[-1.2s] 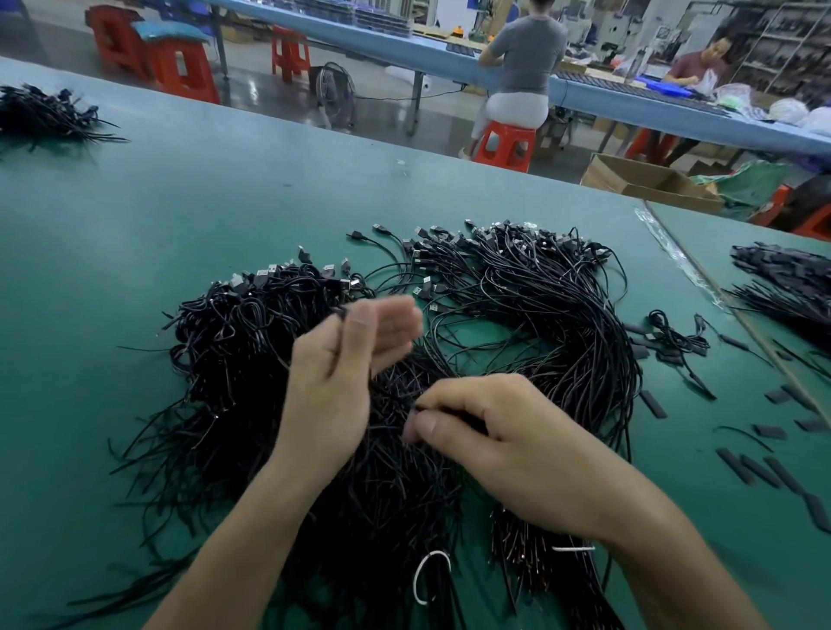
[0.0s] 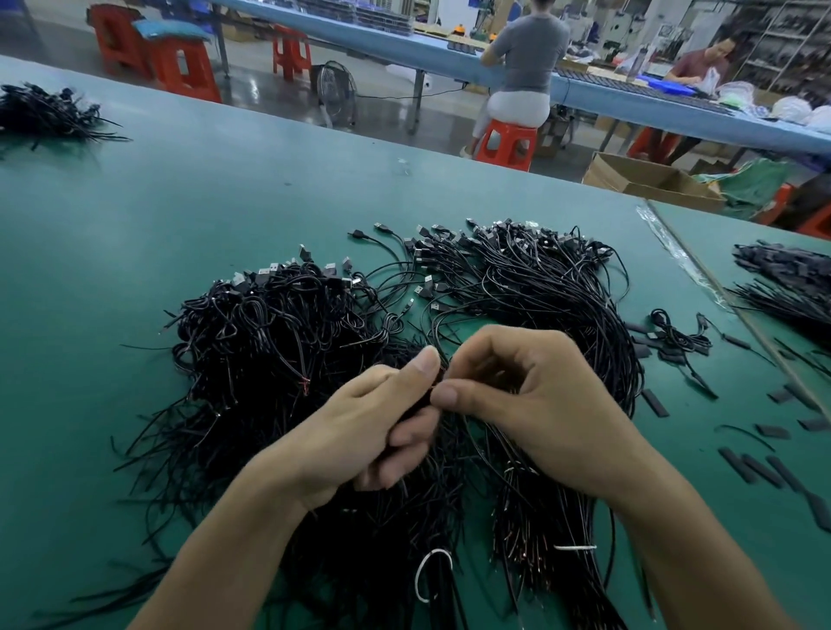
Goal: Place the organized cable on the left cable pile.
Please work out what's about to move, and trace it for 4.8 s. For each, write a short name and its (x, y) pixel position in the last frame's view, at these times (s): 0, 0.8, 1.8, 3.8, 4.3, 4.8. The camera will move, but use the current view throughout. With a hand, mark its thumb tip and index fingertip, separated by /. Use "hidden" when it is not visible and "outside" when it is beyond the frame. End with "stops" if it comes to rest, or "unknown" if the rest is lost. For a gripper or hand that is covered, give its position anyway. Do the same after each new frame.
black USB cable: (413, 409) (417, 437) (386, 364) (413, 419) (414, 415) (436, 348)
left hand: (437, 348)/(404, 444) (432, 333)/(450, 442) (376, 326)/(414, 391) unknown
right hand: (429, 392)/(447, 389) (420, 368)/(431, 372) (469, 371)/(467, 387) (409, 392)/(389, 371) (424, 395)/(421, 393) (453, 342)/(445, 357)

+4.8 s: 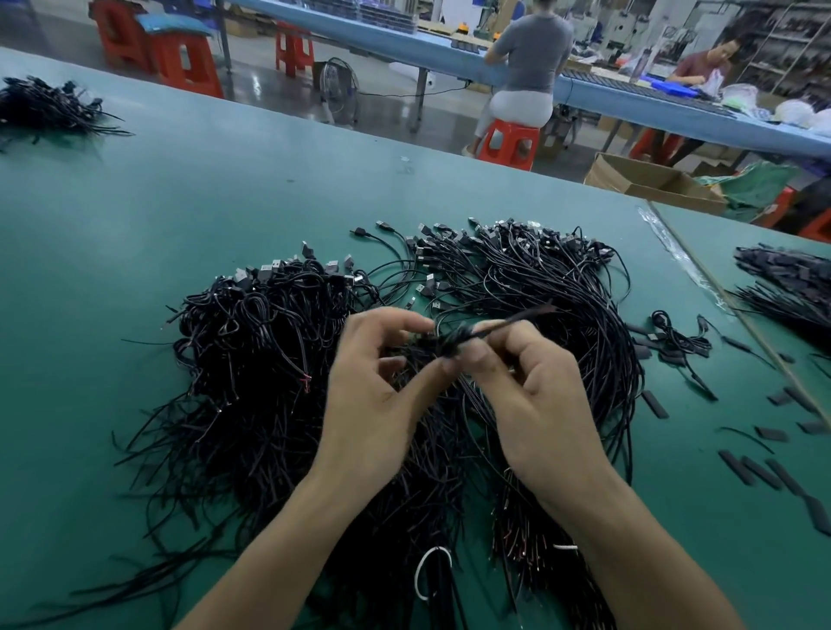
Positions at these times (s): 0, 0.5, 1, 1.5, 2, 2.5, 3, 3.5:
black USB cable: (439, 346) (466, 385) (437, 357) (468, 335) (426, 344) (398, 365) (428, 362) (427, 352)
left hand: (453, 346)/(430, 335) (427, 374)/(487, 369) (421, 362)/(467, 355) (454, 361)/(493, 358) (380, 290)/(468, 322) (394, 327)/(472, 316) (460, 388)/(468, 326) (435, 382)/(430, 328)
right hand: (456, 340)/(448, 355) (443, 361)/(438, 369) (444, 363)/(440, 372) (489, 321)/(490, 322) (439, 360)/(438, 342) (398, 390)/(391, 392) (438, 370)/(425, 386) (435, 368)/(439, 393)

